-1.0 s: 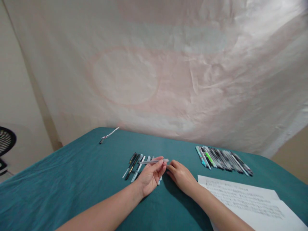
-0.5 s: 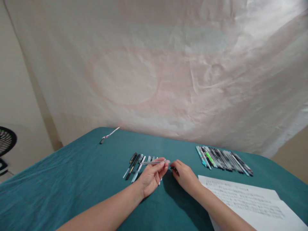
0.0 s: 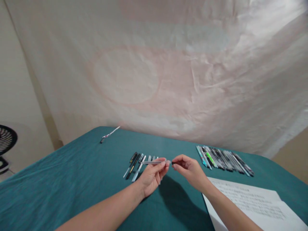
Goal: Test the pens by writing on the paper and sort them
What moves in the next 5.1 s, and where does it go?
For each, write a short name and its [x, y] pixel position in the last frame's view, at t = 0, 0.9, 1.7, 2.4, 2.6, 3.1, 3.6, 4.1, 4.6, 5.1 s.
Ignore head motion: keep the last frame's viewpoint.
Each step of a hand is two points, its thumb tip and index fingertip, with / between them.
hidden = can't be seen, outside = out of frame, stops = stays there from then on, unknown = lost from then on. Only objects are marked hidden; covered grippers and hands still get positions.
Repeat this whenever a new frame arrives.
left hand: [164, 164]/[163, 160] [166, 165]/[165, 161] [166, 164]/[166, 161] [167, 165]/[167, 163] stops
right hand: [174, 166]/[173, 163] [174, 164]/[173, 165] [175, 167]/[171, 166] [174, 169]/[172, 171] [175, 165]/[175, 177] [175, 165]/[176, 175] [175, 164]/[175, 174] [174, 166]/[173, 170] [175, 166]/[174, 172] [175, 164]/[175, 177]

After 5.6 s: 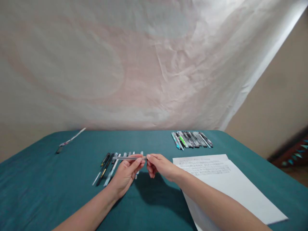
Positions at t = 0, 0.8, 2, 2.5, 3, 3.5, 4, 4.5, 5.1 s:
translucent gray pen: [129, 158] [188, 143] [254, 166] stops
small black pen end plug: [146, 158] [197, 141] [271, 164] [269, 165] [269, 165] [270, 164] [272, 164] [268, 164] [269, 163]
left hand: [142, 160]/[141, 156] [169, 187]/[174, 180] unknown
right hand: [147, 155]/[149, 167] [179, 145]/[177, 145] [238, 166]/[240, 171] stops

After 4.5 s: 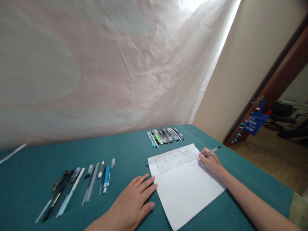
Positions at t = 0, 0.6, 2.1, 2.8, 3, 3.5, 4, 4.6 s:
translucent gray pen: [209, 152] [210, 152] [184, 162] [132, 179] [130, 182] [131, 182] [133, 180] [133, 181]
small black pen end plug: [219, 148] [219, 147] [193, 166] [144, 192] [144, 196] [144, 196] [145, 195] hidden
clear pen cap: [113, 163] [113, 163] hidden [115, 156] [118, 158] [118, 160] [120, 161] [121, 163]
left hand: [153, 205]/[160, 186] [153, 205]/[160, 186] [116, 169]/[117, 168] [118, 158]/[122, 154] [119, 152]/[122, 151] [121, 153]/[122, 155] [124, 155]/[124, 158] [125, 156]/[125, 160]
right hand: [201, 155]/[203, 158] [201, 155]/[203, 158] [174, 162]/[171, 159] [132, 182]/[126, 174] [132, 185]/[122, 175] [133, 184]/[122, 175] [133, 180]/[125, 176] [134, 180]/[128, 182]

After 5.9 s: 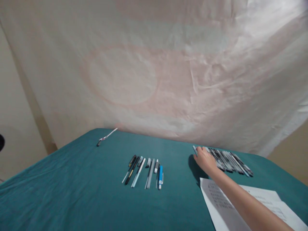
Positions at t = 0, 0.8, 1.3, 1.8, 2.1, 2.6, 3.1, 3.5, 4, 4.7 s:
blue pen barrel: hidden [162, 170] [179, 178] [175, 177] [172, 177] [173, 179] [174, 179] [176, 179] [174, 179] [174, 181]
thin ink refill: hidden [159, 173] [170, 170] [180, 167] [180, 167] [179, 170] [183, 161] [184, 159] [174, 162] [174, 164]
right hand: [195, 155]/[197, 152] [160, 189]/[157, 184] [179, 179]/[176, 180] [178, 184]/[172, 180] [179, 174]/[179, 175] [180, 176]/[183, 178] [182, 165]/[180, 163] [182, 164]/[182, 165] [173, 164]/[171, 165] [159, 165]/[158, 164]

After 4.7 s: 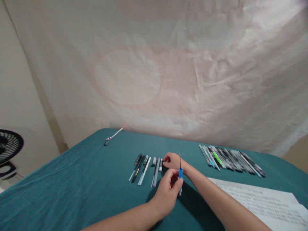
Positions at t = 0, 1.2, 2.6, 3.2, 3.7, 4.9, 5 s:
gray and white pen grip tip: [161, 165] [161, 165] [161, 165] [170, 161] [187, 144] [184, 158] [185, 159]
right hand: [165, 164]/[164, 162] [186, 148]/[186, 148] [168, 169]/[160, 162] [167, 163]/[168, 157] [186, 143]/[184, 144] [183, 159]/[186, 158] [183, 159]/[187, 159]

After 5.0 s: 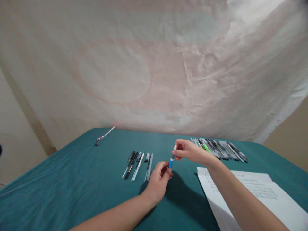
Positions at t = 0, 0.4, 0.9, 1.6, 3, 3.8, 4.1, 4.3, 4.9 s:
gray and white pen grip tip: [174, 153] [175, 153] [175, 152] [180, 159] [173, 152] [172, 153] [172, 153] [171, 153] [169, 151]
left hand: [172, 169]/[173, 166] [174, 169]/[175, 165] [173, 169]/[175, 166] [176, 173]/[178, 170] [174, 168]/[173, 166] [174, 168]/[172, 166] [174, 168]/[173, 167] [174, 168]/[172, 167] [172, 166]/[171, 164]
right hand: [172, 152]/[176, 152] [174, 152]/[176, 152] [175, 153]/[175, 155] [175, 153]/[184, 162] [173, 147]/[172, 152] [170, 147]/[171, 152] [171, 147]/[170, 151] [171, 147]/[169, 151] [169, 149]/[165, 154]

